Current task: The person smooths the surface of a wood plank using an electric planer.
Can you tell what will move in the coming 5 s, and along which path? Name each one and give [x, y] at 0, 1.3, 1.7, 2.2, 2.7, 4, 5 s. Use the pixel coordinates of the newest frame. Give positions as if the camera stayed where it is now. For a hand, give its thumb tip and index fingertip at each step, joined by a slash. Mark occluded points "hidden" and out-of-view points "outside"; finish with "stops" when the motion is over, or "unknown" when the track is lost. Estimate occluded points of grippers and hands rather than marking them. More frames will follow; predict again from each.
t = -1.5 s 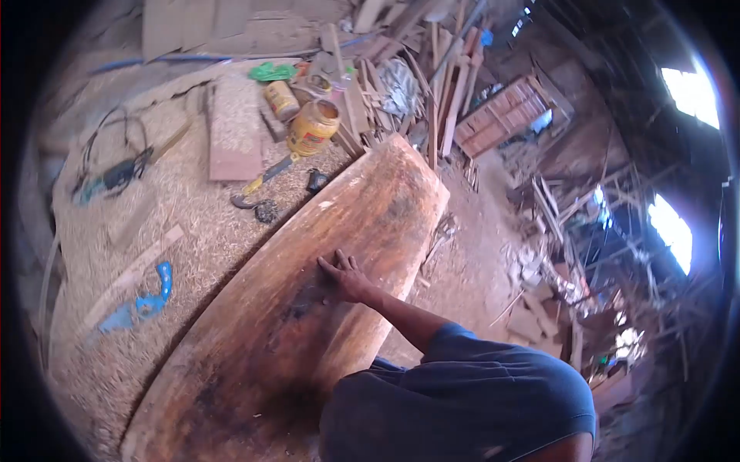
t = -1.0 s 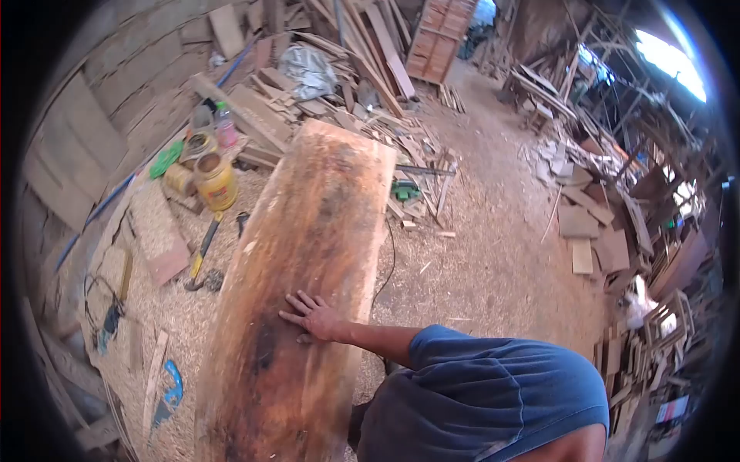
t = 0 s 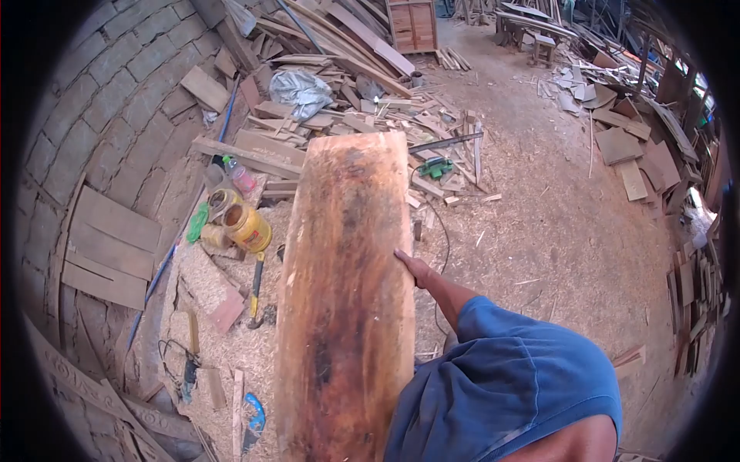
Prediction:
large wood plank: [347, 318] [343, 299] [343, 286] [350, 265] stops
green electric planer: [435, 167] [435, 167] [435, 167] [435, 167] [435, 167] [438, 150] [402, 159]
left hand: [319, 388]/[300, 400] [319, 372]/[302, 392] [331, 304]/[315, 324] [337, 173]/[314, 183] [330, 156]/[312, 165] [331, 156]/[311, 167] [334, 262]/[312, 294]
right hand: [397, 250]/[397, 260] [399, 266]/[405, 279] [449, 225]/[447, 232] [501, 187]/[501, 196] [460, 196]/[457, 195] [438, 134]/[435, 142] [416, 149]/[406, 152]

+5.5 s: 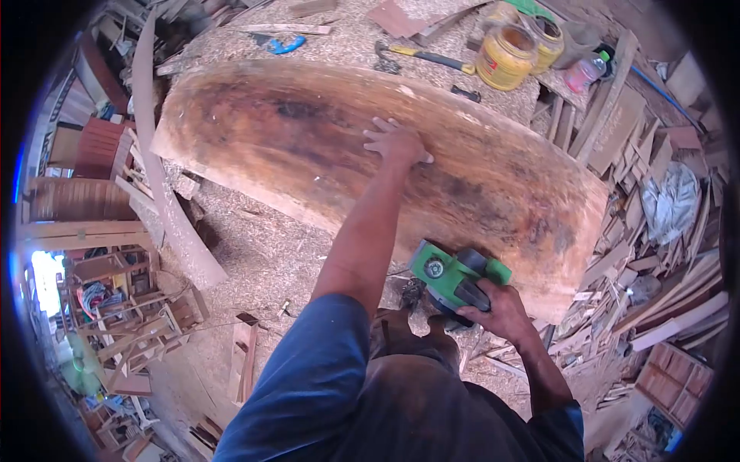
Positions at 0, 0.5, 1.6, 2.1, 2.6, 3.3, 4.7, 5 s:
green electric planer: [458, 281] [447, 269] [505, 291] [478, 278] [589, 328] [561, 309] [294, 210] [290, 213]
left hand: [429, 158]/[388, 119] [429, 160]/[387, 120] [427, 158]/[388, 119] [410, 152]/[385, 121] [478, 186]/[448, 145] [487, 189]/[455, 141] [502, 190]/[461, 154] [435, 148]/[416, 135]
right hand: [459, 315]/[476, 288] [453, 306]/[467, 276] [509, 331]/[520, 309] [444, 314]/[459, 290] [583, 358]/[593, 341] [551, 344]/[559, 324] [269, 232]/[299, 216] [265, 230]/[295, 215]

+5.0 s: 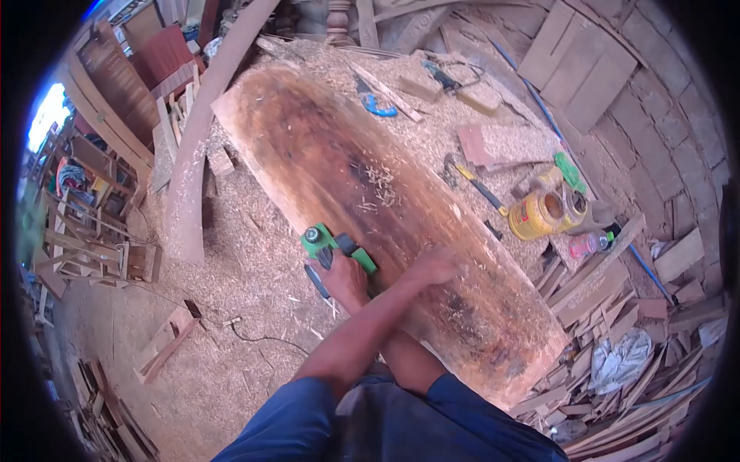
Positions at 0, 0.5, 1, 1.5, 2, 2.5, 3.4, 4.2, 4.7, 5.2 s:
green electric planer: [334, 261] [300, 222] [248, 153] [233, 131] [248, 159] [281, 192] [230, 117] [259, 167] [268, 180] [236, 135]
left hand: [471, 273]/[456, 254] [268, 253]/[270, 249] [257, 279]/[259, 282] [250, 306]/[252, 311] [252, 307]/[255, 312] [246, 316]/[248, 324] [222, 250]/[224, 259] [241, 272]/[245, 279] [291, 272]/[294, 256] [273, 242]/[273, 233]
right hand: [309, 263]/[335, 265] [277, 221]/[302, 222] [231, 148]/[253, 150] [218, 126]/[236, 129] [233, 154]/[255, 155] [264, 196]/[290, 196] [215, 117]/[232, 121] [247, 171]/[267, 170] [256, 185]/[276, 184] [220, 139]/[240, 142]

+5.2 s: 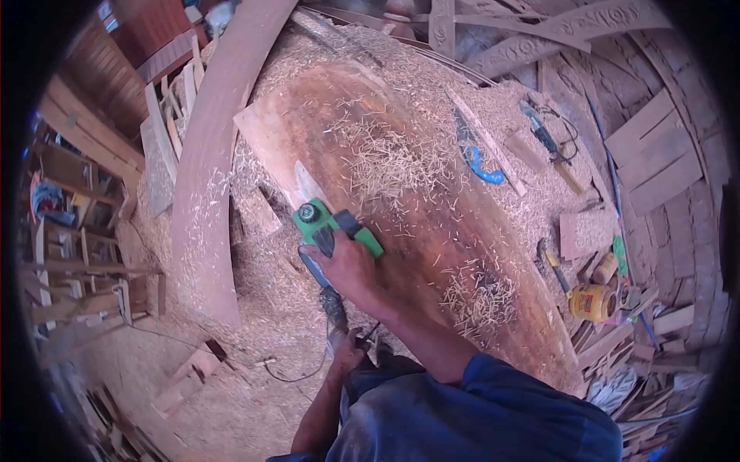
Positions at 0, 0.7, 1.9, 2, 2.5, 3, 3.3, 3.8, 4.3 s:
green electric planer: [332, 237] [299, 197] [363, 211] [352, 193] [326, 155] [439, 337] [393, 262] [336, 174] [359, 236]
left hand: [368, 346]/[361, 329] [318, 348]/[311, 338] [342, 367]/[338, 364] [338, 358]/[335, 355] [331, 347]/[330, 344] [344, 392]/[340, 388] [332, 380]/[330, 382] [325, 352]/[324, 349] [325, 368]/[327, 363]
right hand: [305, 249]/[336, 244] [271, 191]/[295, 195] [339, 200]/[364, 202] [326, 177]/[350, 184] [303, 132]/[326, 142] [430, 356]/[446, 340] [369, 263]/[391, 258] [305, 164]/[323, 177] [330, 225]/[354, 226]

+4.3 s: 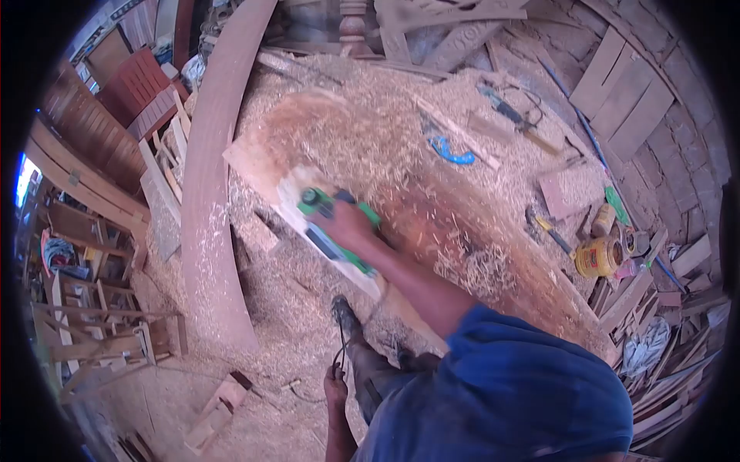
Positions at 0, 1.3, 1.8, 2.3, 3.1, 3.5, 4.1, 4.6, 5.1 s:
green electric planer: [336, 224] [315, 214] [270, 185] [435, 323] [330, 219] [297, 191] [366, 269] [410, 307] [335, 232]
left hand: [338, 368]/[340, 364] [337, 364]/[337, 364] [333, 357]/[335, 354] [364, 396]/[364, 392] [344, 369]/[345, 368] [339, 357]/[342, 355] [350, 379]/[348, 378] [357, 390]/[354, 392] [328, 372]/[327, 374]
right hand: [308, 218]/[332, 219] [276, 221]/[297, 224] [242, 184]/[258, 187] [430, 338]/[441, 321] [304, 212]/[331, 211] [270, 179]/[294, 181] [349, 271]/[364, 259] [392, 329]/[411, 319] [301, 243]/[323, 241]

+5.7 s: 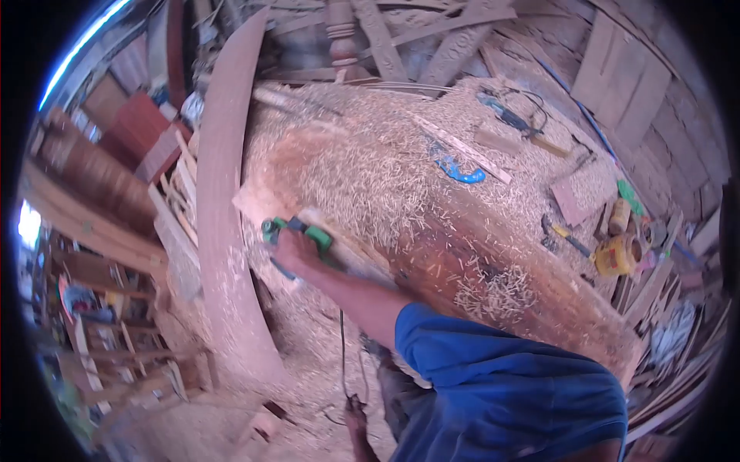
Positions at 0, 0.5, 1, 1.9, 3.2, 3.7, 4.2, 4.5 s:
green electric planer: [293, 243] [455, 355] [366, 281] [449, 316] [338, 189] [387, 242] [432, 282] [362, 221]
left hand: [355, 396]/[355, 394] [402, 418]/[400, 416] [375, 402]/[375, 403] [390, 406]/[388, 404] [369, 368]/[369, 368] [370, 379]/[368, 379] [387, 402]/[388, 401] [368, 379]/[368, 380]
right hand: [264, 245]/[284, 244] [453, 369]/[464, 353] [350, 279]/[372, 268] [442, 321]/[452, 305] [312, 177]/[335, 184] [370, 240]/[383, 234] [420, 296]/[438, 288] [335, 216]/[360, 217]

